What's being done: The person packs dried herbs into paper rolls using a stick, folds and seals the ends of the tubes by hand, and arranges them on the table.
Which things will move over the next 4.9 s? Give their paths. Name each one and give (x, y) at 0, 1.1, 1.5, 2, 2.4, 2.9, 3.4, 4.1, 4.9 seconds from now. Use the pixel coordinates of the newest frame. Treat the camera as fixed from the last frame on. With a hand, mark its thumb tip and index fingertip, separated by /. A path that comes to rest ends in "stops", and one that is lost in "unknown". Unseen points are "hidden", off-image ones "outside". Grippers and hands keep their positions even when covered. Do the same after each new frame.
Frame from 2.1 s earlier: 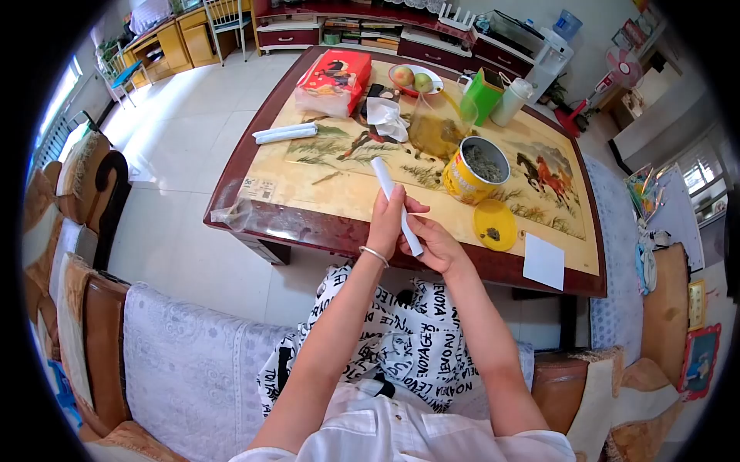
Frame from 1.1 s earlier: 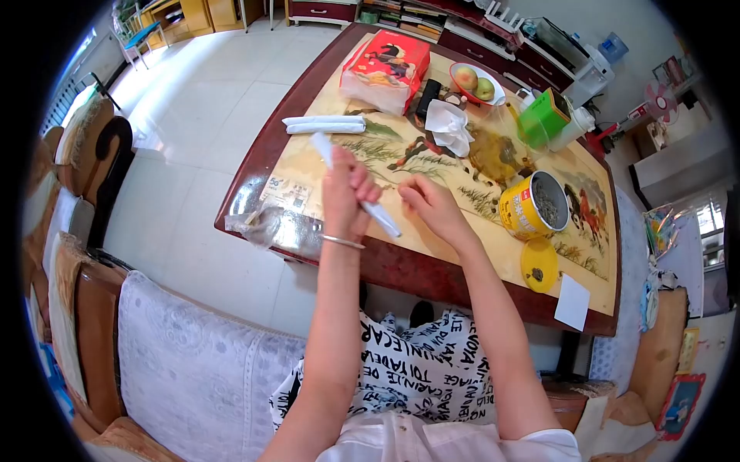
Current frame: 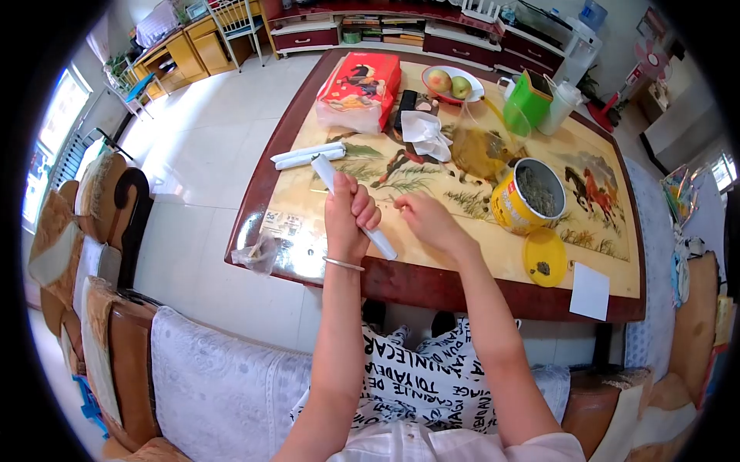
white rolled paper tube: (354, 208) (455, 204) (454, 205) (454, 209) (453, 206) (453, 206) (450, 211) (450, 215) (454, 219)
small thin brass-colored stick: (395, 202) (506, 180) (510, 179) (514, 179) (517, 180) (513, 182) hidden hidden (510, 190)
left hand: (334, 172)/(351, 189) (472, 209)/(461, 197) (470, 209)/(458, 201) (470, 209)/(456, 204) (469, 209)/(452, 208) (470, 210)/(454, 207) (469, 209)/(456, 205) (468, 211)/(455, 207) (472, 220)/(458, 215)
right hand: (405, 211)/(402, 202) (493, 184)/(492, 178) (503, 177)/(500, 176) (487, 195)/(487, 187) (512, 181)/(509, 175) (504, 184)/(500, 181) (484, 192)/(482, 192) (484, 195)/(483, 188) (511, 183)/(498, 185)

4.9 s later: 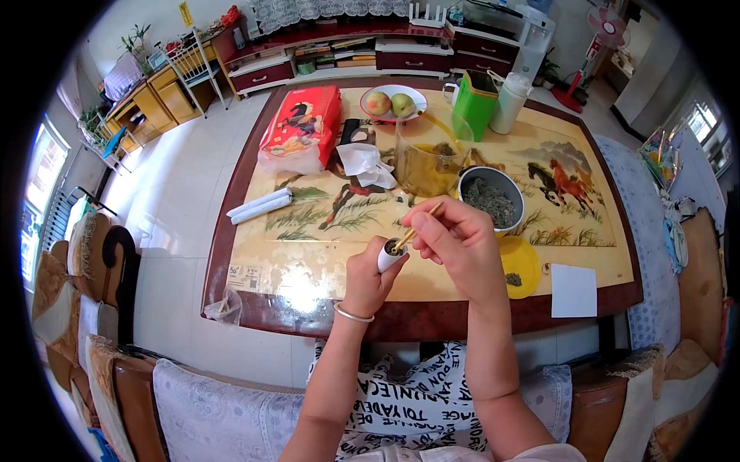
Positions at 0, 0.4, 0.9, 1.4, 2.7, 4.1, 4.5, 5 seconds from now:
white rolled paper tube: (388, 256) (388, 258) (380, 254) (375, 254) (369, 258) (376, 259) (370, 253) (314, 257)
small thin brass-colored stick: (417, 228) (407, 229) (413, 236) (411, 242) (389, 249) hidden (393, 246) (360, 249)
left hand: (407, 254)/(392, 251) (404, 254)/(390, 252) (399, 248)/(384, 247) (395, 249)/(381, 246) (380, 253)/(369, 248) (388, 252)/(378, 249) (387, 248)/(378, 246) (289, 230)/(292, 245)
right hand: (421, 218)/(410, 221) (398, 232)/(397, 234) (407, 238)/(402, 231) (403, 251)/(399, 239) (396, 264)/(395, 254) (397, 254)/(399, 248) (400, 251)/(399, 245) (365, 245)/(357, 245)

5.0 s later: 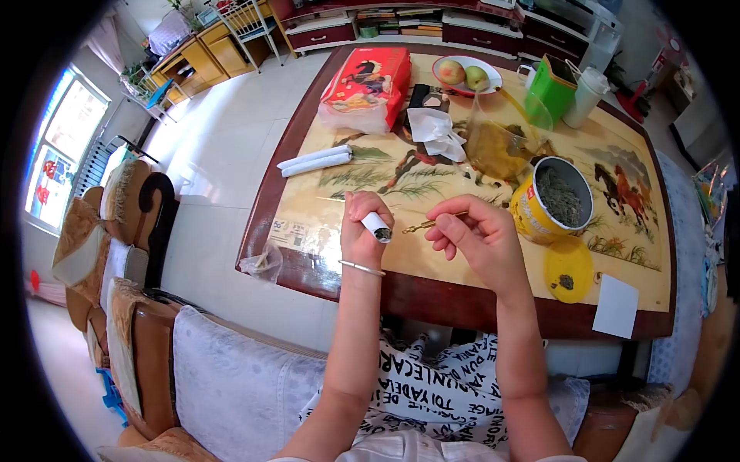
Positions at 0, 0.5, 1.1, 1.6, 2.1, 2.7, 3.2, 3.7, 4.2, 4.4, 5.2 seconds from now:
small thin brass-colored stick: (435, 222) (392, 240) (392, 234) (391, 233) (390, 231) (388, 235) (387, 239) (389, 236) (393, 235) (394, 235) hidden
left hand: (347, 189)/(350, 206) (342, 191)/(345, 208) (340, 194)/(343, 211) (337, 196)/(340, 212) (335, 198)/(337, 215) (335, 199)/(339, 215) (333, 199)/(338, 215) (324, 201)/(331, 217) (334, 203)/(341, 217) stops
right hand: (441, 219)/(431, 217) (400, 249)/(398, 234) (405, 253)/(402, 236) (394, 260)/(379, 241) (405, 246)/(399, 231) (398, 255)/(384, 242) (405, 254)/(395, 239) (401, 250)/(394, 236) (399, 244)/(394, 234) (405, 243)/(404, 232) (396, 253)/(386, 236)

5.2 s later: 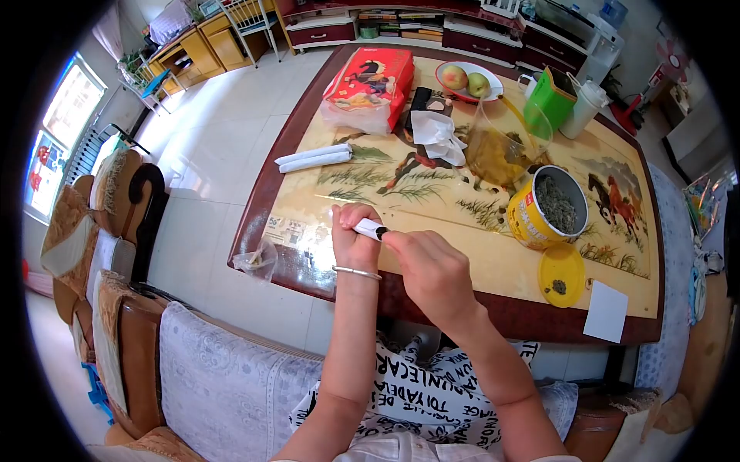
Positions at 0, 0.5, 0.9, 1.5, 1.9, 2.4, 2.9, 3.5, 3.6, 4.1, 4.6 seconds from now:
white rolled paper tube: (364, 226) (354, 222) (373, 223) (434, 247) (512, 293) (541, 291) stops
small clump of dried herbs: (558, 286) (558, 286) (558, 286) (561, 286) (566, 279) (561, 281) (565, 282) (567, 281) stops
left hand: (331, 203)/(338, 218) (336, 201)/(333, 215) (359, 195)/(351, 218) (421, 205)/(420, 228) (508, 250)/(518, 267) (539, 251)/(547, 269) stops
right hand: (402, 252)/(394, 235) (413, 243)/(415, 230) (485, 268)/(484, 264) (565, 291)/(571, 282) (570, 283)/(573, 276) (568, 285)/(570, 277) (576, 285)/(576, 277) (571, 286)/(570, 276) (576, 282)/(575, 273) (573, 281)/(575, 274) (571, 286)/(572, 277)

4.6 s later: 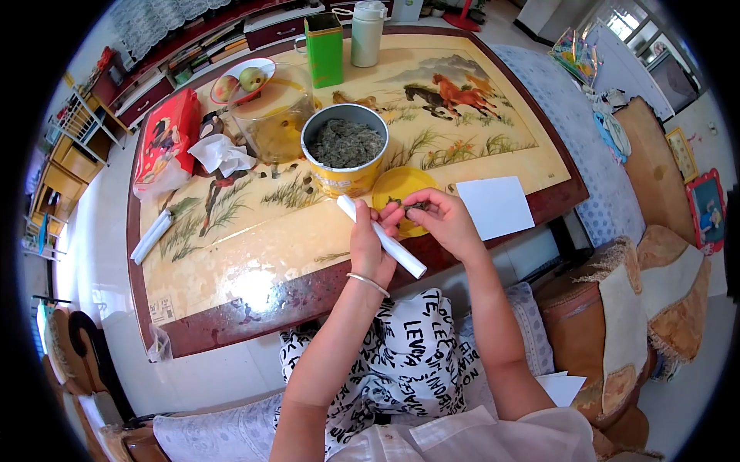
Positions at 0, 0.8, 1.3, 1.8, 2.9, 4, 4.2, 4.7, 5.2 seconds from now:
white rolled paper tube: (382, 237) (374, 236) (374, 236) (365, 236) (370, 241) (319, 236) (318, 236) (311, 236) (298, 230)
small clump of dried herbs: (414, 208) (401, 213) (402, 214) (399, 216) hidden (392, 211) (399, 211) (383, 217) (348, 236)
left hand: (355, 201)/(374, 214) (346, 202)/(364, 216) (348, 202)/(366, 216) (340, 201)/(356, 216) (346, 203)/(360, 220) (290, 202)/(302, 211) (290, 203)/(301, 211) (283, 204)/(293, 212) (262, 210)/(277, 212)
right hand: (410, 212)/(406, 202) (412, 215)/(409, 201) (403, 222)/(399, 208) (414, 211)/(415, 206) (396, 214)/(396, 209) (396, 221)/(395, 214) (410, 215)/(407, 206) (386, 219)/(381, 214) (354, 237)/(351, 229)

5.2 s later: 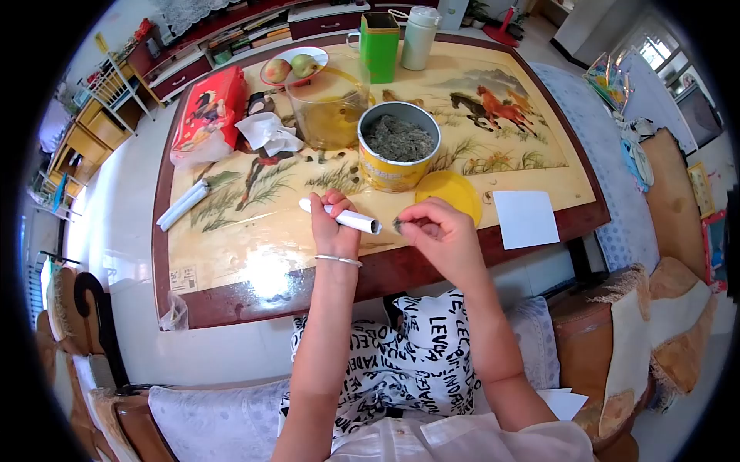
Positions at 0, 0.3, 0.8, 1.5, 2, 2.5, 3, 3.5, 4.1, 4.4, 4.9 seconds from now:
white rolled paper tube: (342, 216) (325, 214) (317, 213) (321, 214) (315, 214) (312, 217) (311, 217) (314, 218) (312, 216) (308, 218) (303, 217)
small clump of dried herbs: (399, 224) (371, 226) (363, 221) (356, 221) (348, 220) (342, 224) (338, 224) (340, 225) (336, 227) (338, 222) hidden
left hand: (308, 191)/(324, 195) (286, 191)/(304, 198) (279, 192)/(297, 198) (282, 192)/(296, 198) (280, 193)/(295, 198) (279, 195)/(292, 200) (280, 196)/(291, 199) (282, 194)/(292, 198) (282, 193)/(292, 197) (273, 198)/(287, 200) (270, 196)/(282, 201)
right hand: (405, 226)/(404, 218) (375, 230)/(378, 220) (366, 226)/(373, 214) (352, 238)/(358, 214) (348, 230)/(356, 221) (342, 239)/(346, 226) (345, 240)/(351, 220) (341, 236)/(352, 211) (339, 250)/(341, 226) (338, 254)/(332, 234) (336, 252)/(335, 223)

